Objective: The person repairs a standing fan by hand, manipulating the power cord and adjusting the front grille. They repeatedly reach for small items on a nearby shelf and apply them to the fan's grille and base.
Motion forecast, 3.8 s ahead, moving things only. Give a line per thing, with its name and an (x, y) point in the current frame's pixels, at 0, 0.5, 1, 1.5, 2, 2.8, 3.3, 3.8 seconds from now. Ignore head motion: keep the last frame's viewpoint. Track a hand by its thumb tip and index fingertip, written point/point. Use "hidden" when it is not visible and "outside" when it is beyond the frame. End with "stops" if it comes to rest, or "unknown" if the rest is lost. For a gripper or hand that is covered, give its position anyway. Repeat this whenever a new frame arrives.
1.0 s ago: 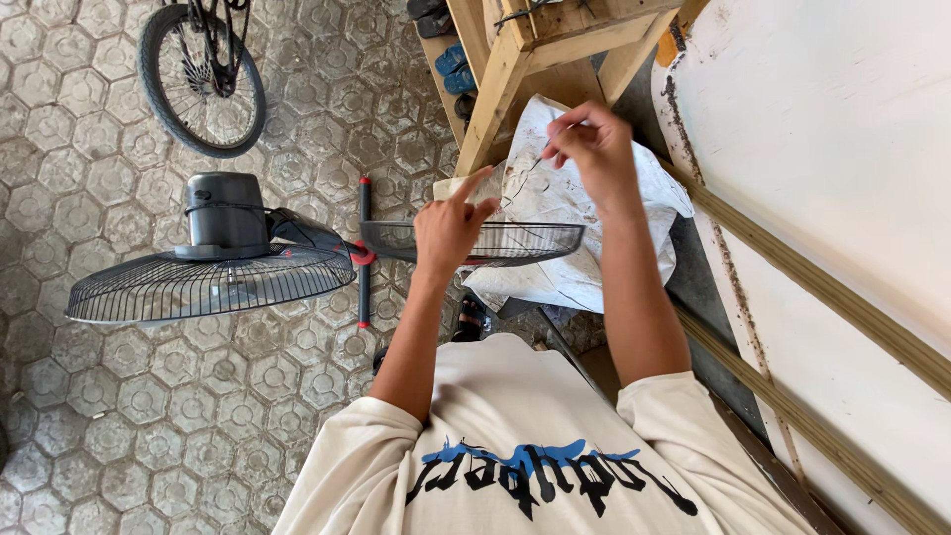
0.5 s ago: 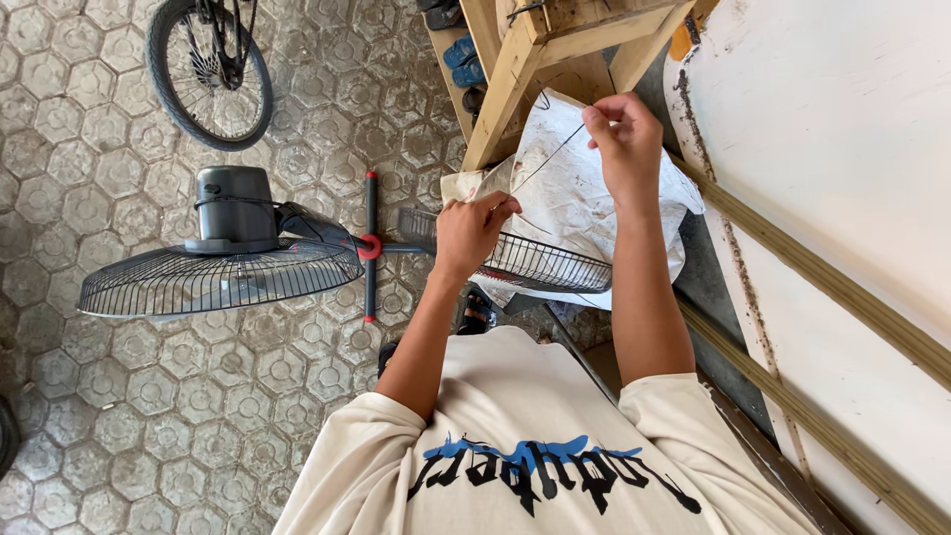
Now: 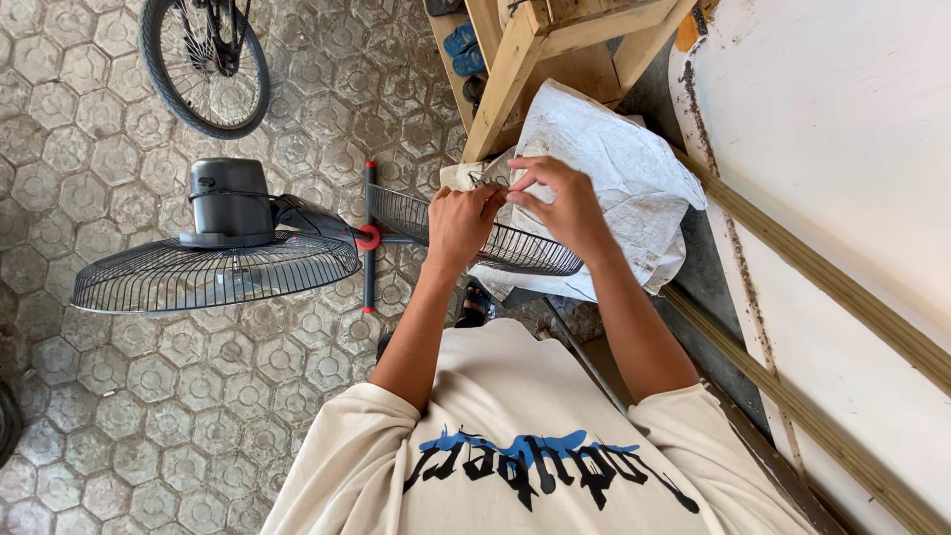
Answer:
black wire front fan grille: (473, 235) (487, 233) (514, 183) (521, 150) (522, 137) (513, 170) (491, 209) (467, 303)
thin black tie wire: (490, 183) (491, 168) (609, 27) outside outside outside outside hidden
left hand: (505, 194)/(498, 196) (509, 187)/(500, 190) (536, 160)/(532, 123) (543, 120)/(533, 83) (534, 114)/(508, 57) (529, 170)/(498, 110) (518, 212)/(507, 193) (466, 296)/(459, 292)
right hand: (510, 197)/(518, 188) (504, 179)/(514, 174) outside/(644, 8) outside (617, 76)/(588, 9) outside (570, 160)/(563, 130) (473, 294)/(477, 291)

